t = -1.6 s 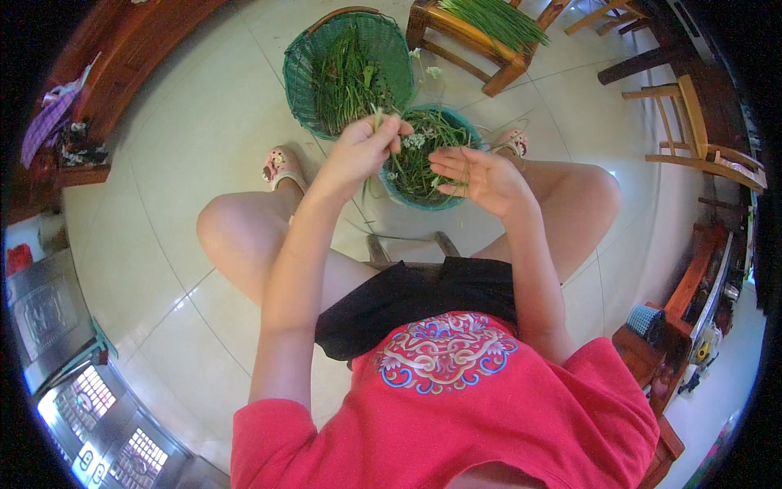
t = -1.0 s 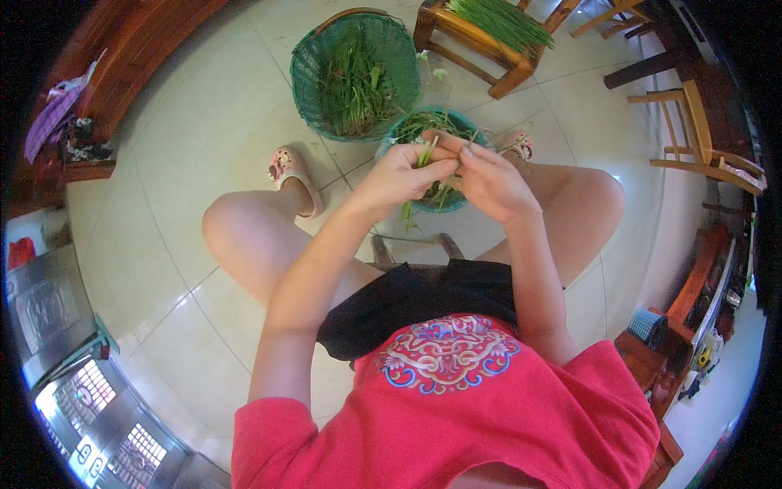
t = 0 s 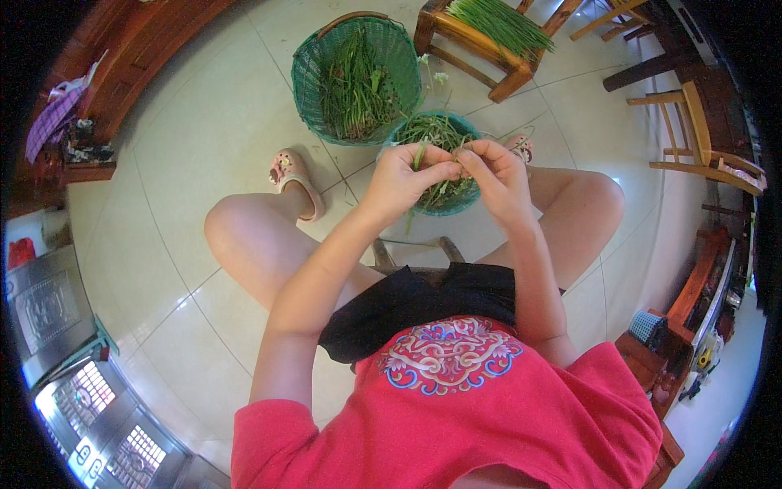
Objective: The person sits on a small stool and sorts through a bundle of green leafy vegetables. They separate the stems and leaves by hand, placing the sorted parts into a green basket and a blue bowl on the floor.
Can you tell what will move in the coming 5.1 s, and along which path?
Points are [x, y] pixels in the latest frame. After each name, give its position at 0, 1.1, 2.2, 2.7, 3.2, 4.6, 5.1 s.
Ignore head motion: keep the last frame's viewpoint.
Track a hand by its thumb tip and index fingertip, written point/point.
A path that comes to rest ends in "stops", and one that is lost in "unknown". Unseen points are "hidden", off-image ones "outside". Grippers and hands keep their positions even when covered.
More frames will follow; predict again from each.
bunch of garlic chives: [415, 180] [420, 196] [418, 189] [414, 189] [413, 187] [419, 191] [403, 182]
left hand: [454, 168]/[452, 165] [447, 167]/[453, 176] [450, 164]/[449, 169] [453, 163]/[455, 168] [449, 167]/[447, 170] [447, 167]/[453, 172] [437, 150]/[439, 152]
right hand: [464, 154]/[457, 153] [485, 147]/[474, 152] [470, 147]/[466, 145] [467, 152]/[463, 149] [497, 136]/[491, 136] [467, 150]/[455, 151] [478, 131]/[465, 128]

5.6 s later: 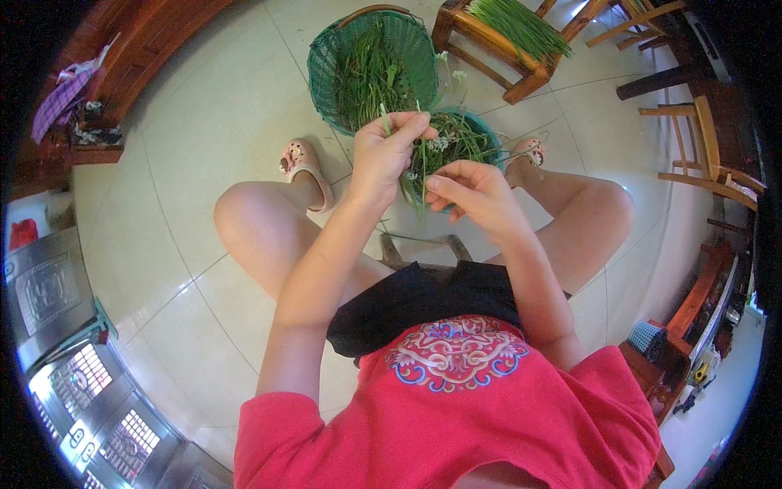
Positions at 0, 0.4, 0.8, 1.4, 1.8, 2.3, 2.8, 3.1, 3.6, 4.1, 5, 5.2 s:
bunch of garlic chives: [404, 165] [403, 164] [405, 163] [385, 154] [357, 148] [334, 162] [319, 146] [323, 137] [359, 146] [362, 149] [404, 162] [404, 161]
garlic chive stalk: hidden hidden hidden hidden hidden hidden hidden hidden hidden [402, 58] [404, 111] [406, 132]
left hand: [424, 118]/[422, 119] [424, 115]/[419, 116] [421, 116]/[418, 116] [385, 99]/[385, 101] [339, 88]/[343, 89] [324, 116]/[348, 122] [322, 119]/[349, 123] [323, 105]/[354, 114] [372, 120]/[397, 129] [374, 105]/[392, 112] [419, 151]/[448, 135] [416, 154]/[439, 143]
right hand: [433, 182]/[431, 186] [432, 177]/[431, 189] [431, 174]/[422, 173] [423, 176]/[418, 171] [424, 188]/[415, 192] [423, 101]/[419, 94] [382, 131]/[392, 127] [395, 115]/[401, 118] [384, 134]/[382, 134] [438, 104]/[436, 99] [475, 177]/[467, 166] [473, 173]/[466, 165]

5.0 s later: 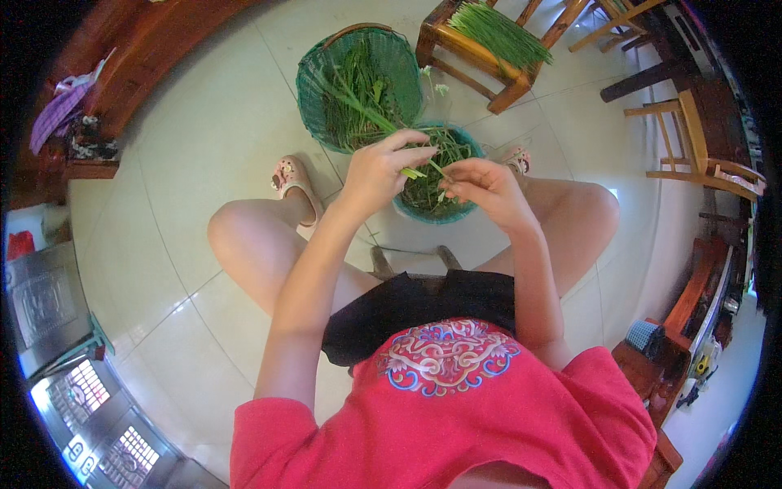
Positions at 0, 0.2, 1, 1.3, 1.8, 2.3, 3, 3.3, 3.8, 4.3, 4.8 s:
bunch of garlic chives: [389, 175] [389, 174] [387, 197] [391, 200] [391, 186] [392, 174] [396, 183] stops
garlic chive stalk: [386, 126] [389, 146] [419, 193] [416, 194] [434, 179] [425, 166] [425, 177] [423, 185] [423, 175] stops
left hand: [402, 164]/[429, 147] [400, 167]/[422, 155] [438, 181]/[436, 180] [438, 181]/[437, 181] [435, 172]/[432, 169] [429, 159]/[428, 154] [433, 168]/[438, 159] [431, 177]/[439, 168] [433, 161]/[437, 169] [428, 160]/[434, 167] [424, 157]/[429, 156]
right hand: [457, 186]/[449, 175] [456, 182]/[448, 175] [453, 165]/[448, 163] [456, 169]/[458, 163] [446, 157]/[438, 155] [447, 167]/[445, 157] [459, 151]/[460, 138] [448, 152]/[441, 147] [453, 143]/[445, 142] [504, 116]/[499, 109] [486, 135]/[486, 132]

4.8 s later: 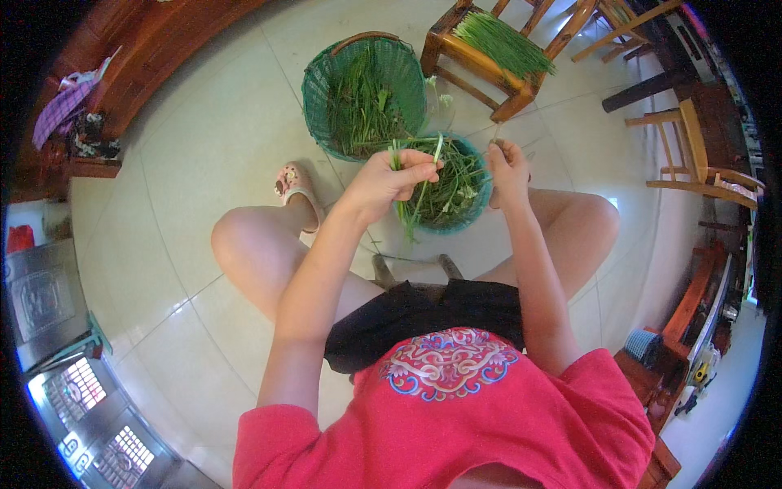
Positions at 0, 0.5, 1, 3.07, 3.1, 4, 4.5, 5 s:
bunch of garlic chives: [400, 193] [400, 190] [406, 195] [402, 195] [402, 195] [396, 187] [375, 178] [343, 162]
garlic chive stalk: [428, 181] [427, 174] [435, 181] [436, 183] [436, 183] [415, 186] [397, 178] [373, 173]
left hand: [430, 167]/[435, 167] [430, 163]/[437, 164] [440, 169]/[444, 174] [437, 173]/[442, 179] [439, 174]/[443, 180] [402, 138]/[411, 144] [360, 118]/[373, 119] [299, 104]/[321, 102]
right hand: [491, 146]/[490, 143] [484, 192]/[484, 192] [455, 153]/[446, 156] [467, 151]/[457, 151] [464, 151]/[454, 150] [479, 180]/[480, 175] [427, 210]/[415, 204] [438, 229]/[430, 231]

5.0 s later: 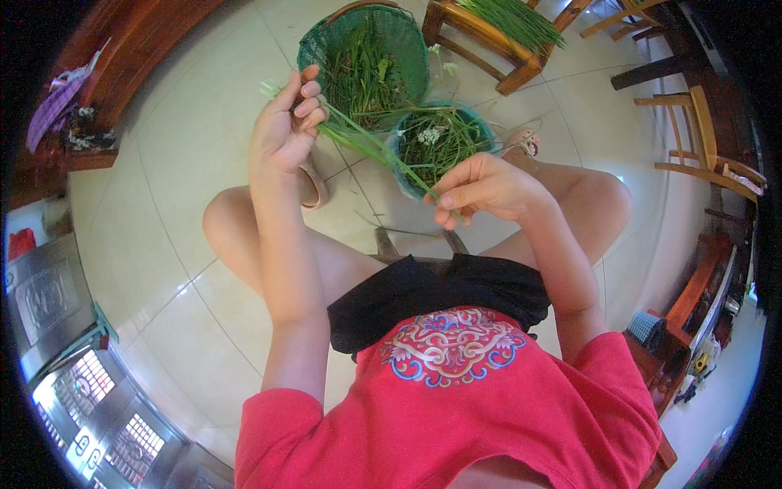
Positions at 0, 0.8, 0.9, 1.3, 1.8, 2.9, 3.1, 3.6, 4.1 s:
bunch of garlic chives: [340, 132] [243, 141] [233, 142] [235, 130] [291, 123] [403, 166] [399, 175] [399, 176] [396, 182]
garlic chive stalk: hidden hidden hidden [394, 122] [456, 83] [442, 157] [440, 160] [433, 168] [431, 161]
left hand: [291, 73]/[315, 70] [232, 106]/[256, 96] [219, 112]/[245, 100] [213, 114]/[239, 103] [308, 95]/[316, 94] [446, 167]/[437, 159] [445, 167]/[439, 165] [440, 171]/[431, 173] [439, 160]/[432, 165]
right hand: [443, 202]/[435, 204] [438, 119]/[429, 107] [411, 98]/[400, 85] [401, 130]/[410, 123] [442, 61]/[435, 74] [459, 152]/[454, 151] [460, 156]/[458, 155] [490, 141]/[494, 142] [492, 138]/[488, 135]

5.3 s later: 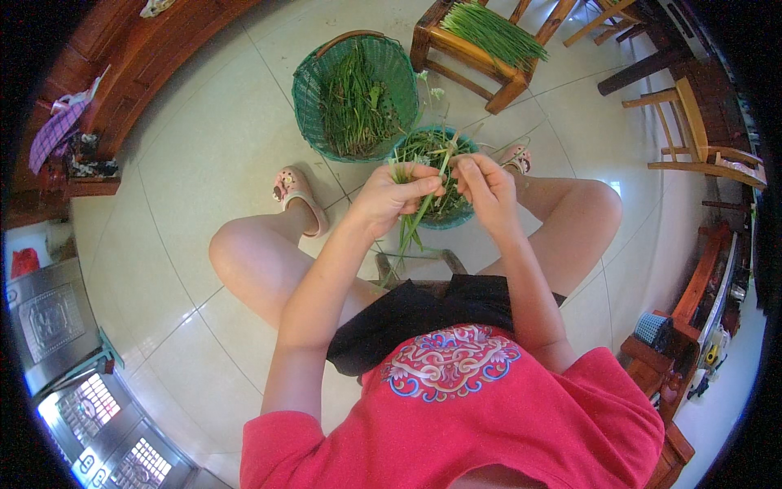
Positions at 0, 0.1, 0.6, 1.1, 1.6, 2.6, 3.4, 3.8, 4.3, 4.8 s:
bunch of garlic chives: [403, 202] [404, 201] [407, 203] [397, 200] [397, 194] [351, 171] [318, 165] [318, 164] [317, 165] [308, 161]
garlic chive stalk: [433, 191] [434, 190] [437, 193] [432, 191] [432, 182] [396, 168] [359, 153] [359, 152] [357, 154] [350, 149]
left hand: [437, 181]/[435, 176] [438, 183]/[435, 177] [439, 184]/[437, 179] [440, 182]/[439, 178] [436, 185]/[438, 181] [377, 127]/[377, 129] [325, 112]/[324, 117] [323, 111]/[322, 116] [322, 111]/[321, 114] [305, 109]/[306, 114]
right hand: [459, 168]/[454, 169] [453, 172]/[448, 172] [457, 172]/[458, 168] [480, 154]/[485, 151] [460, 166]/[457, 171] [440, 166]/[437, 167] [432, 220]/[422, 225] [448, 200]/[443, 197] [398, 211]/[392, 211] [414, 225]/[397, 227]

